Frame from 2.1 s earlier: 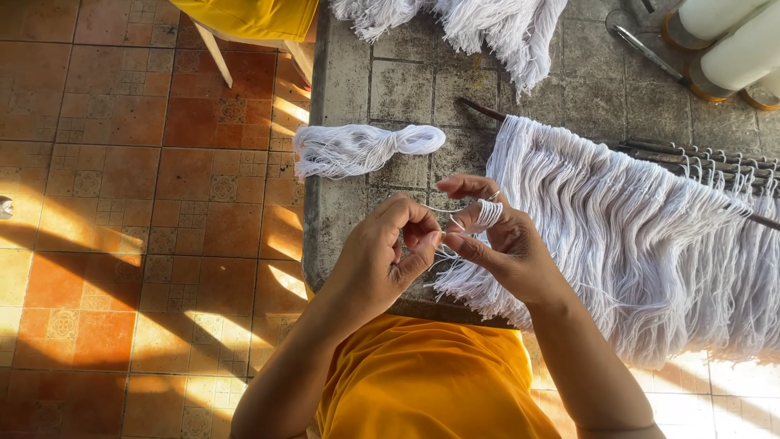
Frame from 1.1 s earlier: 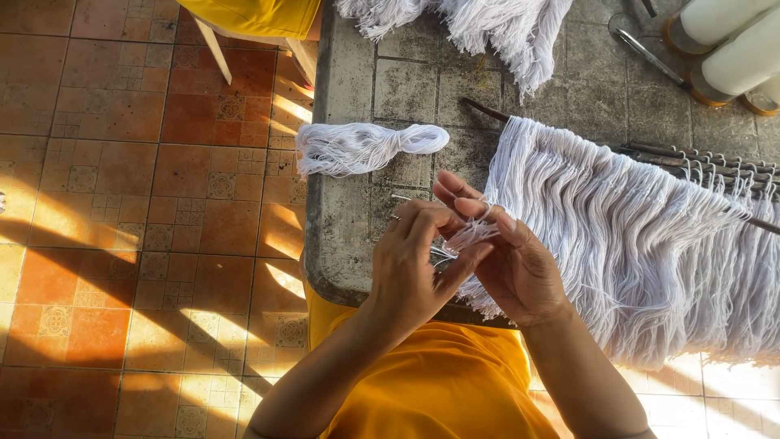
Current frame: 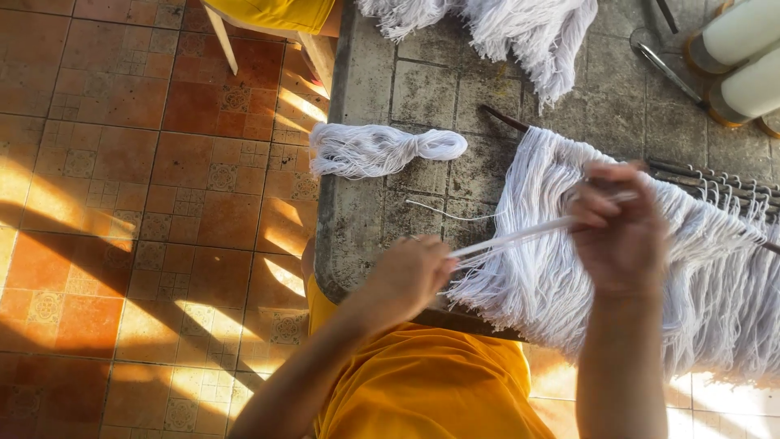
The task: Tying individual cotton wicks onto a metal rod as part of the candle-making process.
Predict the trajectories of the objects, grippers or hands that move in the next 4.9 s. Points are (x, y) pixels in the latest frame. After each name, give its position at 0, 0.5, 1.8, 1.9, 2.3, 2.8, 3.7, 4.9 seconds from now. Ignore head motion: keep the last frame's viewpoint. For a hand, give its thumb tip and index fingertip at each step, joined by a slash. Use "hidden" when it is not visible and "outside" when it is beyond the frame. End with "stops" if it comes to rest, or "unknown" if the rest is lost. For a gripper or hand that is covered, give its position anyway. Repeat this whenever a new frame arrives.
small bunch of looped white wicks: (518, 235) (468, 137) (551, 228) (534, 198) (597, 192) (455, 234) (452, 238) (485, 237)
single white cotton wick: hidden hidden (450, 356) (448, 300) (444, 228) (406, 238) (406, 249) (437, 234)
left hand: (451, 267)/(442, 273) (406, 156)/(407, 148) (447, 174)/(472, 159) (476, 207)/(510, 193) (375, 239)/(382, 221) (375, 236)/(366, 236) (370, 232)/(378, 215) (434, 244)/(435, 246)
right hand: (617, 173)/(611, 178) (442, 157)/(443, 148) (501, 245)/(504, 236) (484, 217)/(483, 193) (555, 202)/(558, 202) (434, 257)/(437, 244) (407, 256)/(408, 251) (435, 255)/(439, 250)

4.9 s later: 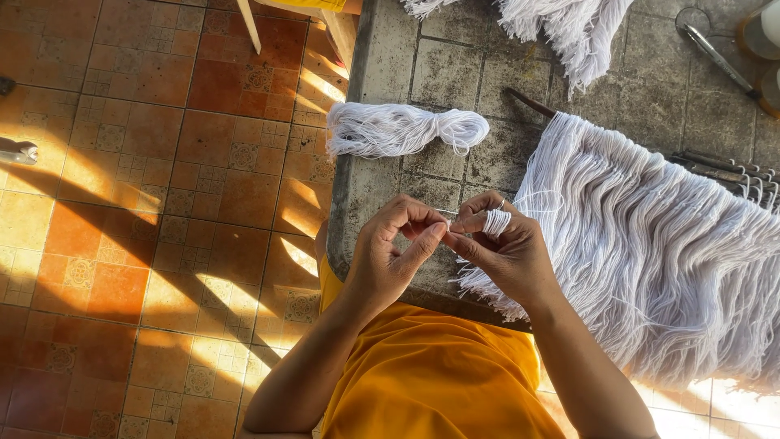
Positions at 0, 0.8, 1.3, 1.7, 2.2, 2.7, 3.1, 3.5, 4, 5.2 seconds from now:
small bunch of looped white wicks: (496, 222) (491, 224) (628, 175) (516, 203) (499, 230) (558, 210) (562, 212) (547, 213) (520, 215) (536, 218)
single white cotton wick: (446, 216) (446, 224) (487, 190) (461, 207) (412, 235) (432, 280) (497, 224) (492, 226) (474, 229) (481, 234)
left hand: (442, 226)/(443, 228) (441, 225)/(440, 229) (420, 221)/(433, 223) (435, 217)/(442, 216) (457, 261)/(469, 235) (472, 241)/(475, 224) (490, 232)/(480, 229) (489, 241)/(492, 235) (458, 220)/(464, 233) (476, 239)/(470, 237)
right hand: (443, 238)/(448, 233) (441, 243)/(445, 238) (576, 152)/(583, 167) (492, 205)/(501, 189) (429, 255)/(424, 246) (483, 222)/(487, 214) (488, 223)/(498, 211) (494, 230)/(498, 225) (496, 220)/(485, 231) (473, 241)/(483, 237)

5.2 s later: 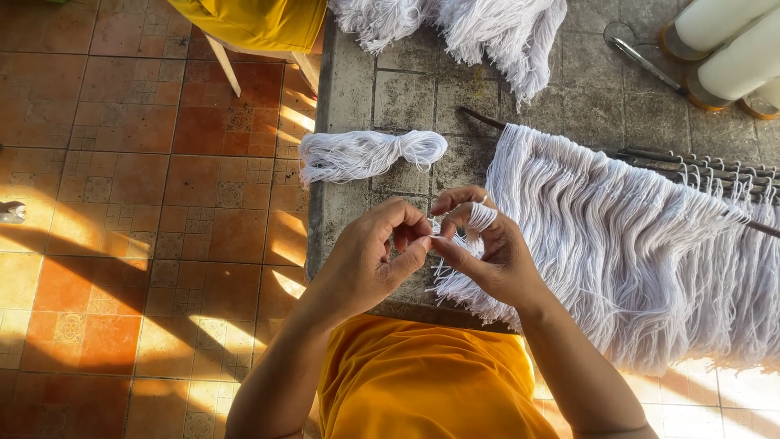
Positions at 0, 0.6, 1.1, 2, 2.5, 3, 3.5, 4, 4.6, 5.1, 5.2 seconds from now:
small bunch of looped white wicks: (481, 217) (489, 222) (486, 226) (446, 133) (455, 140) (555, 257) (523, 196) (542, 181) (385, 237) (438, 234) (440, 238)
single white cotton wick: hidden hidden hidden hidden hidden (411, 200) (448, 228) (412, 224) (421, 223) (396, 230) (396, 234)
left hand: (429, 242)/(425, 241) (434, 211)/(434, 205) (458, 244)/(443, 243) (387, 161)/(385, 158) (383, 160)/(387, 152) (389, 159)/(395, 149) (432, 227)/(456, 202) (330, 225)/(328, 224) (358, 250)/(346, 251) (386, 250)/(383, 241) (398, 245)/(395, 241)
right hand: (428, 244)/(439, 240) (478, 234)/(473, 250) (511, 201)/(478, 185) (424, 155)/(422, 150) (433, 157)/(439, 160) (526, 291)/(533, 308) (466, 202)/(473, 190) (499, 196)/(510, 178) (366, 260)/(362, 236) (395, 246)/(399, 249) (393, 249)/(400, 248)

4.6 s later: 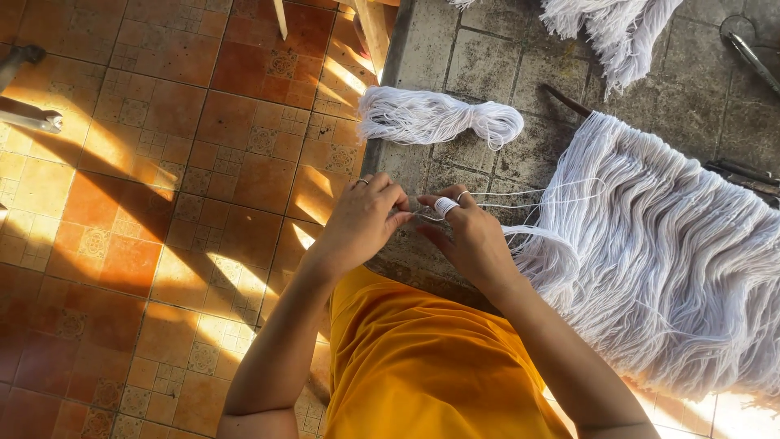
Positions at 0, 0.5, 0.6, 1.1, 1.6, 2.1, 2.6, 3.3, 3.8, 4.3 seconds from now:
small bunch of looped white wicks: (446, 207) (520, 213) (521, 218) (525, 224) (623, 199) (721, 203) (635, 201) (578, 179) (602, 198) (618, 211)
single white cotton wick: (487, 199) (475, 200) (475, 205) (488, 213) (528, 194) (547, 188) (502, 180) (520, 192) (476, 216) (546, 229)
left hand: (414, 215)/(400, 214) (461, 220)/(458, 210) (478, 217)/(473, 212) (486, 205)/(482, 212) (475, 219)/(489, 222) (445, 209)/(450, 191) (426, 161)/(423, 156) (495, 164)/(496, 158) (522, 222)/(521, 206) (565, 216)/(560, 193)
right hand: (423, 228)/(421, 202) (470, 218)/(471, 221) (468, 220)/(472, 221) (473, 230)/(477, 230) (569, 178)/(577, 186) (671, 173)/(680, 184) (592, 200)/(598, 203) (519, 204)/(534, 166) (520, 197)/(513, 193) (548, 223)/(554, 218)

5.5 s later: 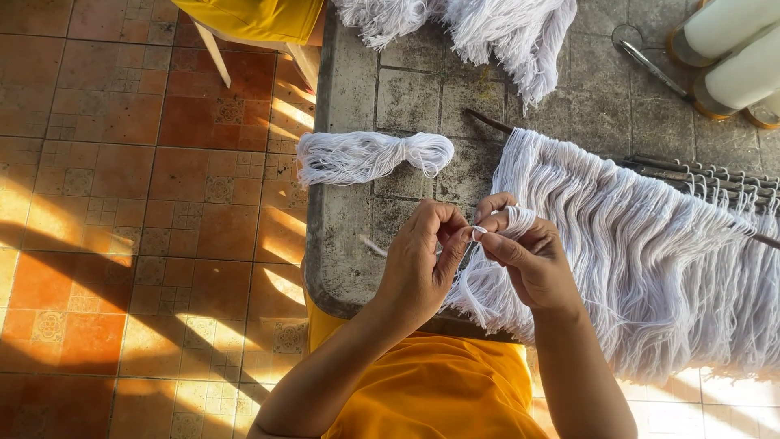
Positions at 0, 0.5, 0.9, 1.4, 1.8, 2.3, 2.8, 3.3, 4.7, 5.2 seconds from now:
small bunch of looped white wicks: (518, 221) (523, 231) (488, 225) (492, 232) (512, 232) (499, 220) (481, 233) (490, 227) (466, 222) (451, 203)
single white cotton wick: (477, 233) (471, 229) (468, 245) (456, 236) (454, 233) hidden hidden hidden hidden hidden
left hand: (467, 226)/(461, 232) (463, 234)/(463, 234) (463, 244)/(461, 247) (433, 222)/(421, 216) (427, 224)/(420, 213) (450, 255)/(449, 240) (464, 237)/(462, 224) (455, 243)/(447, 245) (494, 240)/(484, 183) (471, 177)/(469, 176)
right hand: (484, 237)/(481, 238) (475, 236)/(474, 231) (477, 235)/(468, 236) (480, 239)/(466, 250) (470, 234)/(474, 241) (479, 239)/(454, 223) (472, 245)/(472, 253) (519, 202)/(485, 177) (475, 223)/(476, 222) (509, 141)/(523, 129)

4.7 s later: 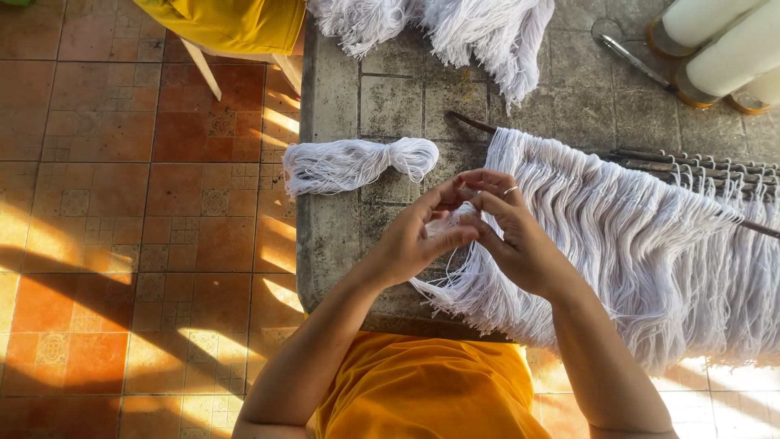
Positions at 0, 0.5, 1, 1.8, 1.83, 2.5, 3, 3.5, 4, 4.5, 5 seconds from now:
tied bundle of white cotton wicks: (360, 163) (360, 163) (360, 163) (360, 163) (360, 163) (351, 168) (350, 178) (356, 176) (358, 184) stops
metal rod hung with white wicks: (615, 177) (622, 178) (625, 184) (636, 178) (637, 178) (590, 173) stops
small bunch of looped white wicks: (453, 223) (439, 205) (417, 187) (501, 180) (500, 184) hidden hidden hidden hidden hidden hidden
single white cotton wick: hidden hidden hidden hidden hidden hidden hidden (411, 241) (414, 263) (406, 240) (360, 257)
left hand: (480, 240)/(469, 183) (457, 178)/(456, 177) (427, 142)/(424, 137) (493, 212)/(504, 204) (489, 225)/(501, 216) (394, 185)/(401, 162) (399, 180)/(402, 173) (400, 181)/(404, 168) (432, 215)/(458, 226) (333, 254)/(332, 240) (372, 301)/(340, 279)
right hand: (463, 224)/(463, 222) (494, 140)/(508, 127) (507, 169)/(508, 151) (527, 151)/(509, 128) (528, 150)/(510, 126) (443, 200)/(442, 183) (425, 206)/(428, 201) (467, 322)/(478, 331) (437, 207)/(438, 189) (495, 204)/(493, 183) (370, 279)/(362, 262)

